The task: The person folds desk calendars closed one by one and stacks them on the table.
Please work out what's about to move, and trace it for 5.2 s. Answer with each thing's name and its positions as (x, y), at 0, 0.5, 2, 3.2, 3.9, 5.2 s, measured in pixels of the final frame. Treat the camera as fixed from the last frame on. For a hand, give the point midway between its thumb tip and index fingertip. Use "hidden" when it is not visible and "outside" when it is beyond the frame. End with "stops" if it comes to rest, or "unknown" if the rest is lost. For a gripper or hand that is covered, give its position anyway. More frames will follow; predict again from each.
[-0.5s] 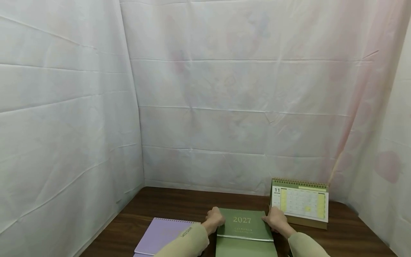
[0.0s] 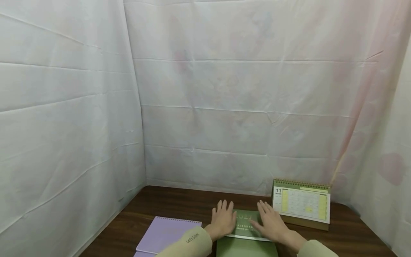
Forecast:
left hand: (234, 209) (242, 215) unknown
right hand: (254, 215) (244, 230) (245, 236) (245, 237) unknown

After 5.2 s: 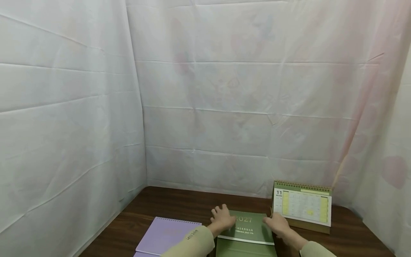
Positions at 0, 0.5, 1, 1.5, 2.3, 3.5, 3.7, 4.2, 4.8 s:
green 2027 desk calendar: (245, 236) (244, 235) (244, 234) (241, 230) (217, 225) (176, 237) (172, 238) (167, 243) (171, 243)
left hand: (230, 215) (217, 211) (216, 211) unknown
right hand: (267, 226) (272, 222) (268, 224) (267, 219) (243, 214) (206, 222) (202, 223) (198, 229) (207, 225)

